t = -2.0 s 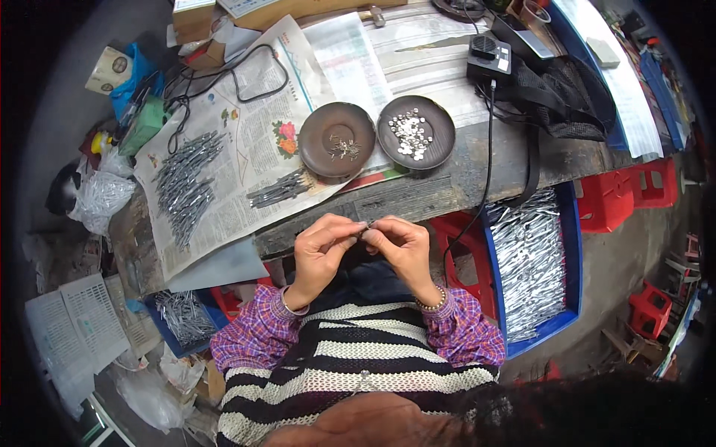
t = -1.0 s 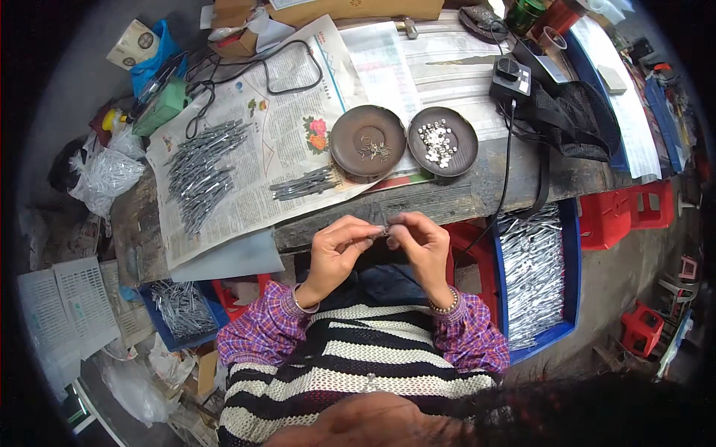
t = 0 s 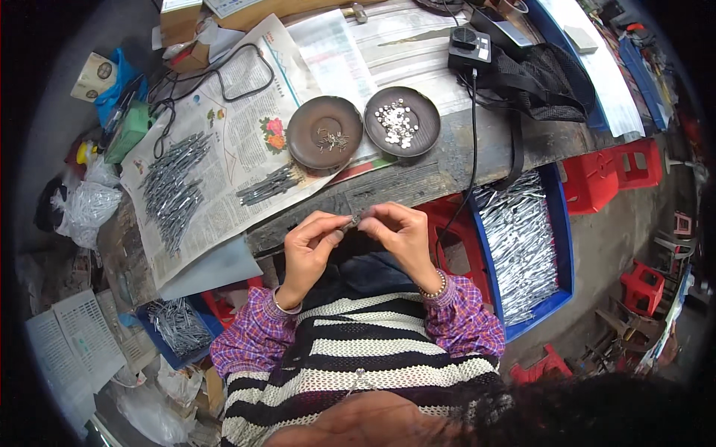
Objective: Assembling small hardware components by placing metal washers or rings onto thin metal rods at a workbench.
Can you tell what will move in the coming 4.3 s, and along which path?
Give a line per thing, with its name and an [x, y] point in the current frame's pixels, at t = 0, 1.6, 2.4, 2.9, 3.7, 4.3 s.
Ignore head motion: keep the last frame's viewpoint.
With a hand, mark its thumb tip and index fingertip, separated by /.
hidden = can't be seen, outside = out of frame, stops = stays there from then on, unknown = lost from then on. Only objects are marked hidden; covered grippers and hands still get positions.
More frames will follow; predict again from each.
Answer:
thin metal rod: [348, 226] [274, 176] hidden hidden hidden hidden
thin metal rod: hidden hidden [203, 144] [184, 151] [368, 227] [367, 229]
left hand: [340, 234]/[348, 221] [275, 186]/[280, 172] [208, 143]/[209, 135] [187, 160]/[186, 152] [315, 176]/[322, 154] [304, 170]/[306, 162]
right hand: [362, 222]/[365, 216] [362, 230]/[360, 227] [354, 239]/[351, 236] [351, 239]/[349, 235] [369, 223]/[353, 218] [368, 224]/[351, 219]

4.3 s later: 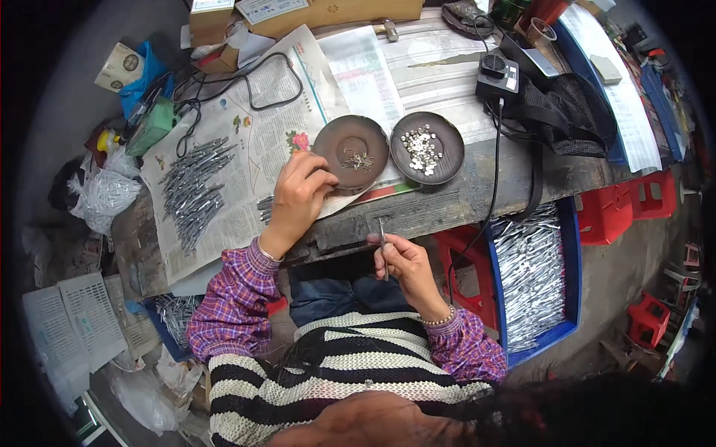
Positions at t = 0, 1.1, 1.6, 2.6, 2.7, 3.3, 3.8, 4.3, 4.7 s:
thin metal rod: [384, 249] [373, 238] [373, 247] [370, 250] [370, 251] [370, 252] [369, 251] [336, 234] [353, 239]
left hand: [327, 186]/[330, 179] [361, 236]/[360, 226] [362, 240]/[359, 223] [358, 245]/[354, 231] [358, 245]/[354, 231] [357, 244]/[352, 231] [357, 237]/[355, 225] [335, 236]/[337, 229] [350, 241]/[351, 233]
right hand: [385, 245]/[369, 238] [379, 254]/[375, 238] [380, 257]/[372, 247] [377, 261]/[368, 254] [376, 262]/[367, 255] [375, 262]/[366, 254] [374, 261]/[366, 254] [427, 211]/[426, 197] [443, 184]/[442, 163]

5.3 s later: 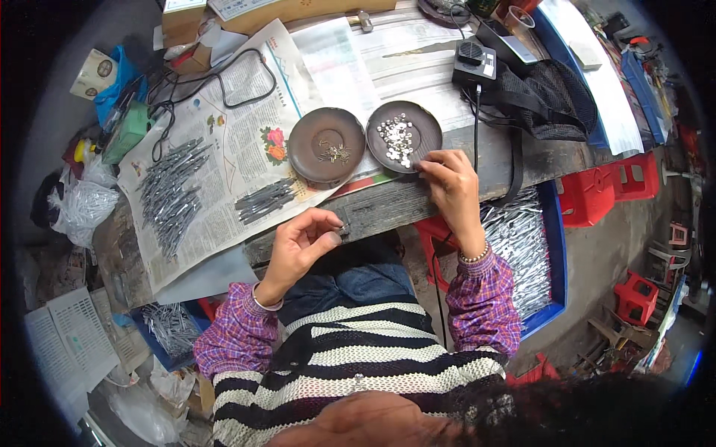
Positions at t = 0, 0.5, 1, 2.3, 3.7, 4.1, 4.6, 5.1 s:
thin metal rod: [338, 230] [340, 231] [345, 236] stops
small silver washer: [415, 165] [363, 224] [355, 225] stops
left hand: [335, 237]/[337, 222] [338, 236]/[344, 219] [338, 240]/[345, 225] [345, 247]/[354, 235] [342, 239]/[349, 226] stops
right hand: [428, 174]/[423, 163] [369, 227]/[364, 223] [358, 229]/[352, 226] [359, 239]/[362, 238] [361, 230]/[357, 230] [357, 233]/[355, 234] [364, 225]/[361, 217] [372, 221]/[364, 217]

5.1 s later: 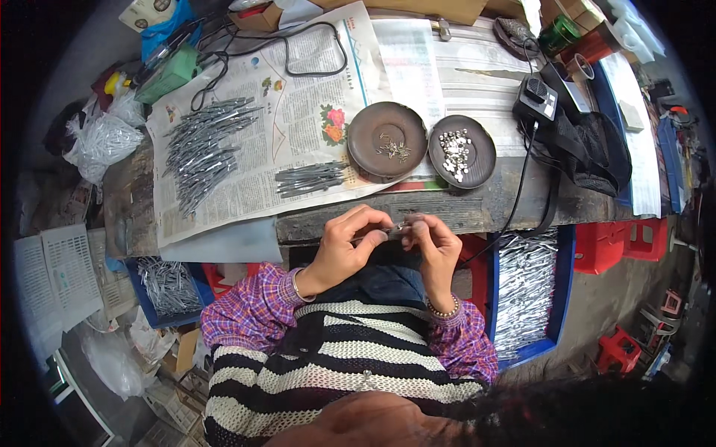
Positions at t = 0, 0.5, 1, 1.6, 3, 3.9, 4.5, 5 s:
thin metal rod: [387, 231] [381, 230] [380, 232] [385, 233] [362, 233] [240, 242] [347, 241] [350, 245]
small silver washer: [399, 228] [396, 227] [394, 227] [398, 229] [368, 230] hidden hidden hidden
left hand: [381, 235]/[388, 224] [376, 233]/[385, 222] [377, 234]/[384, 225] [378, 237]/[390, 225] [352, 238]/[360, 227] [240, 242]/[237, 241] [337, 250]/[345, 234] [342, 255]/[351, 241]
right hand: [413, 225]/[406, 219] [412, 226]/[402, 223] [395, 234]/[395, 224] [396, 233]/[396, 229] [404, 232]/[396, 230] [359, 245]/[355, 239] [357, 246]/[359, 239] [358, 247]/[355, 249]

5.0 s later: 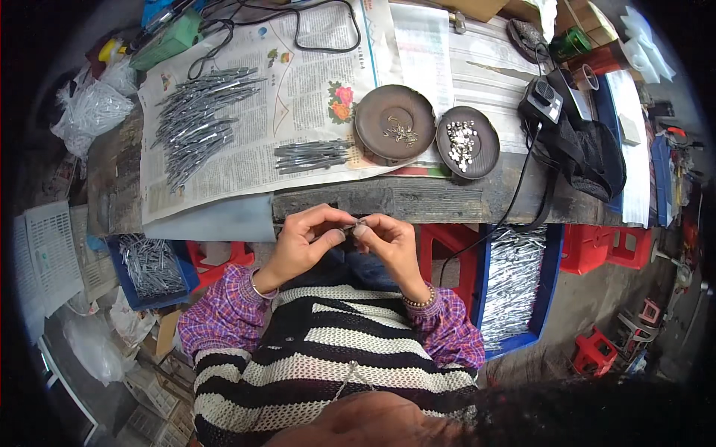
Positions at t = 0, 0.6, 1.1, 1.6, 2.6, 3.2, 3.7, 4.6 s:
thin metal rod: [346, 227] [320, 146] [310, 183] [310, 183] hidden hidden hidden hidden
small bundle of metal rods: [313, 155] [313, 155] [313, 155] [313, 155] [321, 154] [322, 154] [324, 147] [346, 145]
left hand: [340, 236]/[351, 222] [314, 156]/[321, 143] [243, 92]/[248, 79] [254, 114]/[259, 91] [302, 156]/[321, 134] [302, 154]/[321, 136] [303, 155]/[321, 132] [300, 163]/[304, 141]
right hand: [357, 229]/[353, 230] [362, 225]/[356, 222] [362, 228]/[358, 225] [357, 227]/[356, 224] [335, 227]/[338, 217] [344, 226]/[346, 216] [357, 210]/[359, 196] [334, 151]/[330, 134]

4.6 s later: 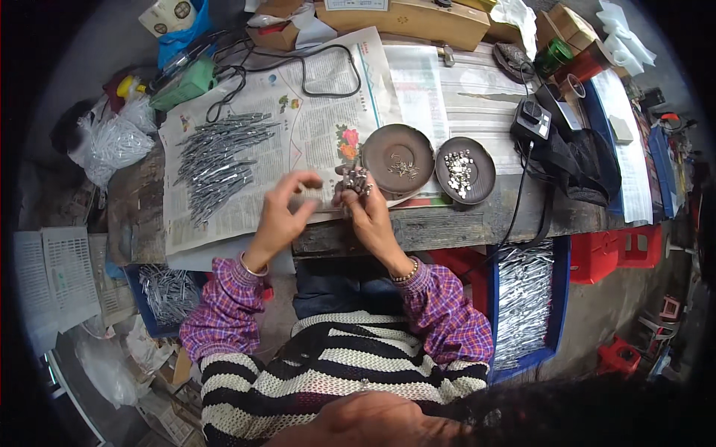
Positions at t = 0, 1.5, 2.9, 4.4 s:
small bundle of metal rods: [355, 183] [475, 255] [536, 267] hidden
left hand: [315, 201]/[317, 181] [307, 205]/[307, 201] [317, 224]/[319, 222] [342, 324]/[340, 263]
right hand: [345, 189]/[341, 173] [463, 264]/[465, 237] [541, 268]/[546, 261] [412, 244]/[406, 226]

